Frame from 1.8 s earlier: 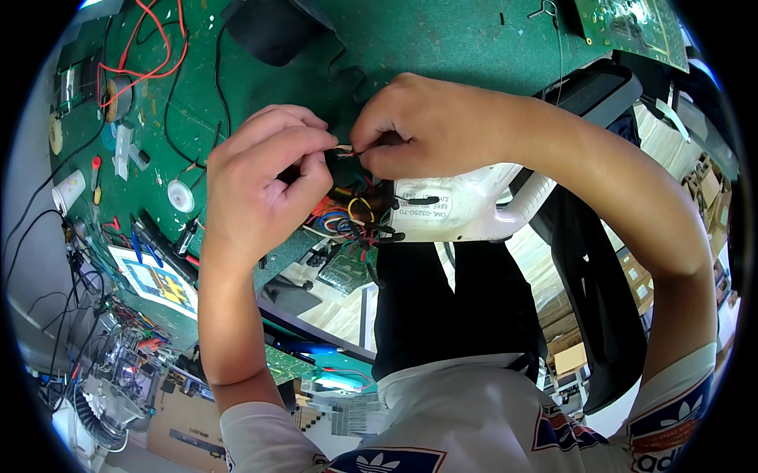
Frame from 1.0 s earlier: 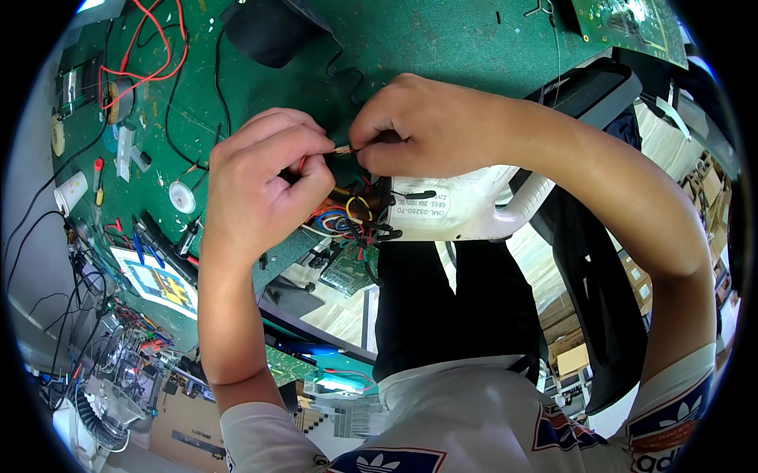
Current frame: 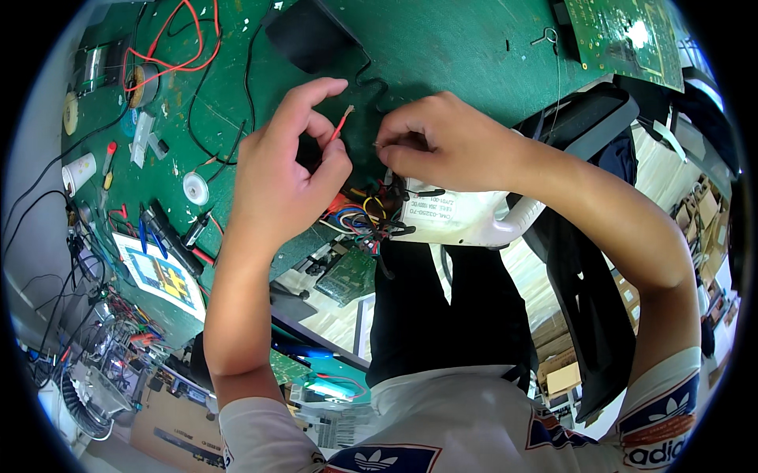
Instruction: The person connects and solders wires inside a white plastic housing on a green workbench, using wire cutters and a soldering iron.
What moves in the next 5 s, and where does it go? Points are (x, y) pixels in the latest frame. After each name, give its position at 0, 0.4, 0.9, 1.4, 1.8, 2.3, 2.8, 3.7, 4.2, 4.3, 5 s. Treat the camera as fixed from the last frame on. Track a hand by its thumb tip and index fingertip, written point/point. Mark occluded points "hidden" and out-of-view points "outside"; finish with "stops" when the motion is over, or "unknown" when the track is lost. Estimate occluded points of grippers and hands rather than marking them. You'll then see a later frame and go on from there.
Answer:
white plastic housing with motor: (456, 216) (456, 216) (456, 216) (456, 216) (456, 216) (477, 210) (475, 186) (467, 164) (469, 159) (471, 162) (487, 179)
black mesh office chair with navy garment: (583, 254) (583, 254) (583, 254) (583, 254) (583, 254) (583, 254) (583, 254) (608, 294) (608, 276) (610, 272) (646, 251)
red wire with stripped end: (339, 128) (350, 135) (364, 146) (358, 164) (373, 152) (369, 152) (378, 137) stops
left hand: (330, 143)/(336, 87) (329, 162)/(342, 106) (320, 152)/(343, 106) (304, 129)/(324, 102) (241, 225)/(216, 215) (469, 211)/(437, 175) (456, 188)/(432, 155) (437, 157)/(416, 146) (441, 153)/(419, 139) (443, 152)/(424, 138) (470, 171)/(447, 161)
right hand: (395, 160)/(393, 158) (397, 159)/(392, 155) (398, 132)/(385, 130) (378, 159)/(393, 153) (388, 126)/(394, 127) (392, 116)/(392, 113) (587, 235)/(586, 209) (565, 385)/(580, 366) (572, 386)/(582, 369) (583, 383)/(592, 368) (586, 317)/(596, 301)

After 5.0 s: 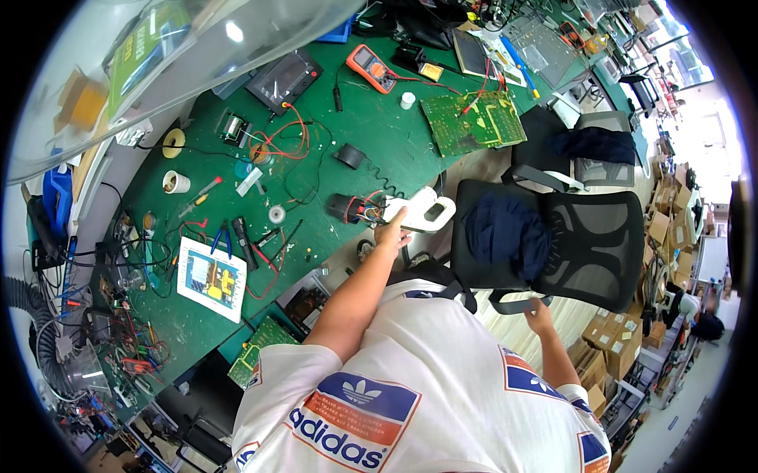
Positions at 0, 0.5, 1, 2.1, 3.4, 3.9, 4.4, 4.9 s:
white plastic housing with motor: (415, 212) (418, 208) (411, 213) (390, 219) stops
black mesh office chair with navy garment: (545, 242) (547, 199) stops
left hand: (407, 210)/(399, 215) (408, 208)/(404, 215) (402, 215)/(396, 221) (376, 233)/(374, 241) unknown
right hand: (526, 310)/(531, 298) (432, 234)/(435, 197) (418, 237)/(427, 225) (407, 236)/(413, 231) (89, 194)/(53, 104) (173, 127)/(163, 112) (411, 192)/(410, 190) (437, 212)/(436, 210)

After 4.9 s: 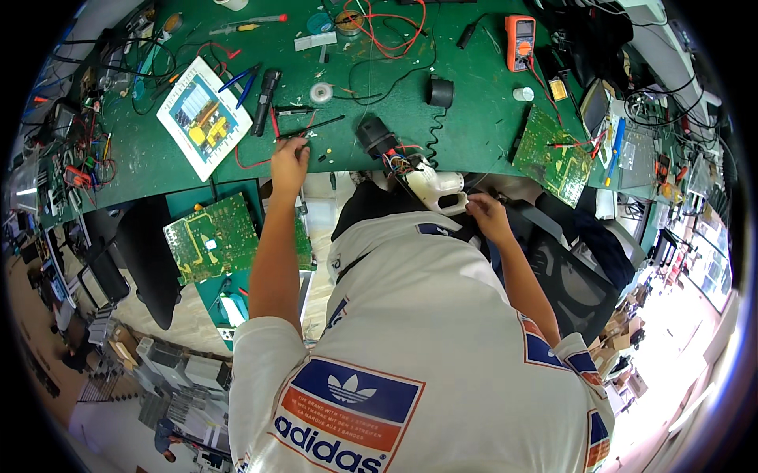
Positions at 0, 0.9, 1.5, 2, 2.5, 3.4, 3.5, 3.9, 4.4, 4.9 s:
thin black heat-shrink tube: (314, 125) (403, 133) (439, 166) (421, 153) stops
left hand: (305, 148)/(304, 140) (380, 137)/(381, 131) (432, 164)/(433, 156) (409, 148)/(410, 142) (411, 147)/(409, 144) (411, 147)/(409, 145) (411, 147)/(410, 144) (412, 147)/(409, 145) (410, 148)/(409, 145) (406, 149)/(408, 143)
right hand: (470, 204)/(469, 199) (463, 163)/(466, 147) (438, 172)/(435, 163) (428, 161)/(427, 156) (426, 161)/(425, 154) (427, 161)/(425, 154) (426, 161)/(426, 154) (425, 162)/(427, 155) (425, 158)/(424, 152) (420, 153)/(418, 148)

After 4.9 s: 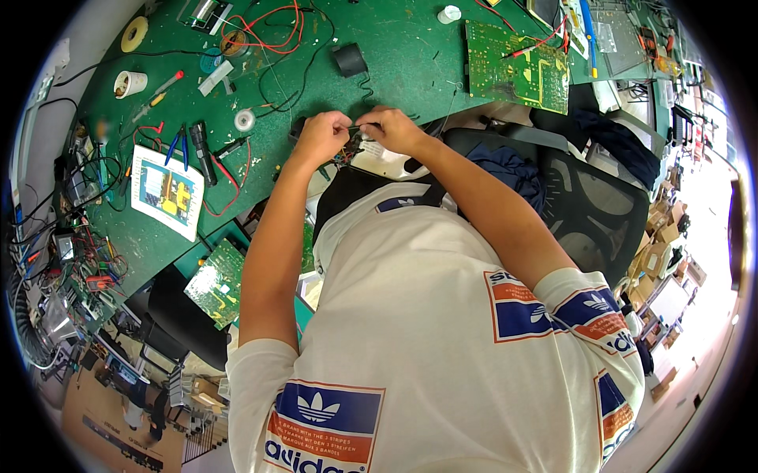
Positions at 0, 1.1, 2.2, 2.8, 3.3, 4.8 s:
blue-handled wire cutters: (179, 143) (179, 143) (179, 143) (171, 146) (348, 113) (453, 133)
thin black heat-shrink tube: (359, 125) (355, 136) (404, 143) (424, 144) (333, 112) (322, 132)
left hand: (346, 131)/(347, 123) (350, 158)/(353, 153) (210, 167)/(207, 167) (184, 149)/(178, 151) (352, 144)/(353, 137) (311, 127)/(311, 126)
right hand: (363, 129)/(359, 124) (361, 134)/(356, 133) (401, 153)/(398, 150) (421, 154)/(418, 152) (361, 140)/(370, 95) (427, 138)/(423, 142)

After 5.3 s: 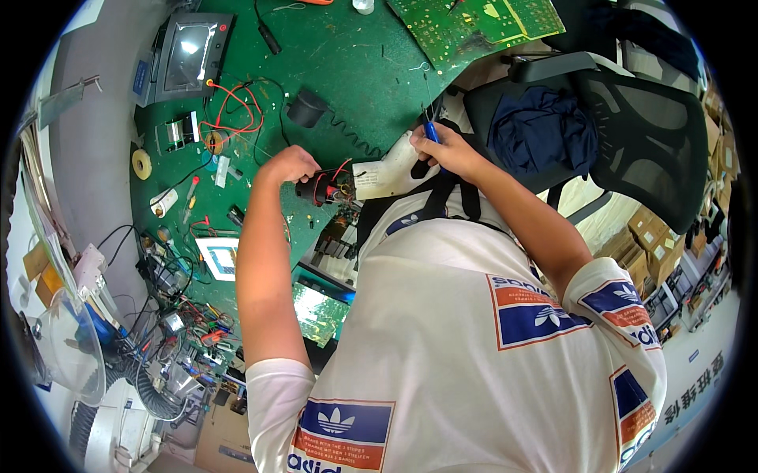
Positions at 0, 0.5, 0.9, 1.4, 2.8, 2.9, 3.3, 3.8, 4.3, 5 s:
blue-handled wire cutters: (430, 130) (429, 130) (430, 132) (379, 179) (337, 247) (336, 250) (336, 253) (335, 258) (370, 203) (362, 94)
thin black heat-shrink tube: (328, 170) (327, 170) (326, 169) (315, 137) (326, 213) (328, 214) (326, 218) (322, 227) (274, 192) (293, 173)
left hand: (312, 173)/(316, 173) (310, 172)/(315, 169) (310, 173)/(314, 167) (306, 166)/(310, 151) (316, 251)/(328, 211) (318, 251)/(329, 213) (316, 254)/(327, 215) (312, 260)/(324, 216) (285, 217)/(276, 197) (286, 197)/(280, 192)
right hand: (412, 140)/(415, 142) (411, 139)/(414, 142) (412, 141)/(415, 144) (380, 197)/(379, 181) (364, 246)/(377, 216) (364, 248)/(380, 219) (365, 247)/(391, 217) (366, 244)/(389, 219) (396, 203)/(393, 180) (384, 95)/(375, 69)

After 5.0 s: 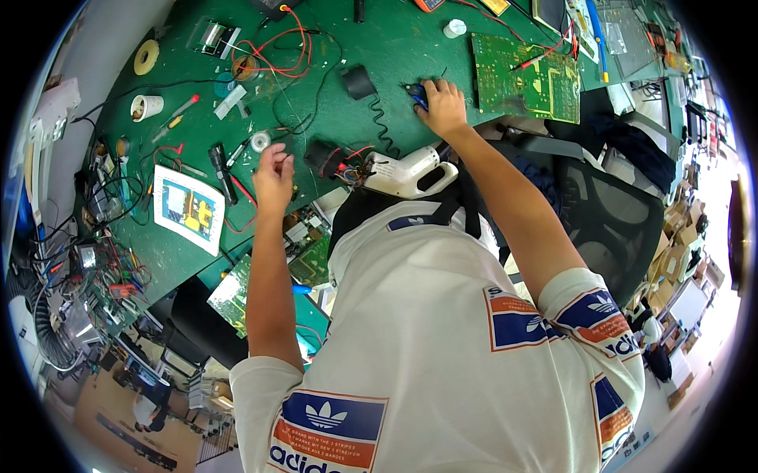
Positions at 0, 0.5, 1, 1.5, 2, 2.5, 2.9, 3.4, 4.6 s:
blue-handled wire cutters: (418, 96) (434, 95) stops
thin black heat-shrink tube: (309, 136) (324, 132) (324, 132) (324, 132) (324, 132) (324, 132) (324, 132) (324, 132) hidden
black-handled soldering iron: hidden hidden hidden (530, 11) (530, 11) (530, 11) (527, 13) (524, 15) (328, 102)
red wire with stripped end: (361, 150) (361, 150) (348, 141) (355, 148) (357, 138) (363, 148) (363, 148) (363, 148) hidden
left hand: (288, 157)/(284, 149) (335, 137)/(332, 128) (348, 152)/(347, 139) (346, 157)/(351, 143) (351, 146)/(352, 133) (353, 151)/(351, 139) (332, 177)/(327, 167) (317, 188)/(312, 181) (362, 110)/(379, 100)
right hand: (419, 108)/(425, 83) (418, 122)/(418, 102) (392, 149)/(389, 140) (406, 105)/(404, 101) outside unknown

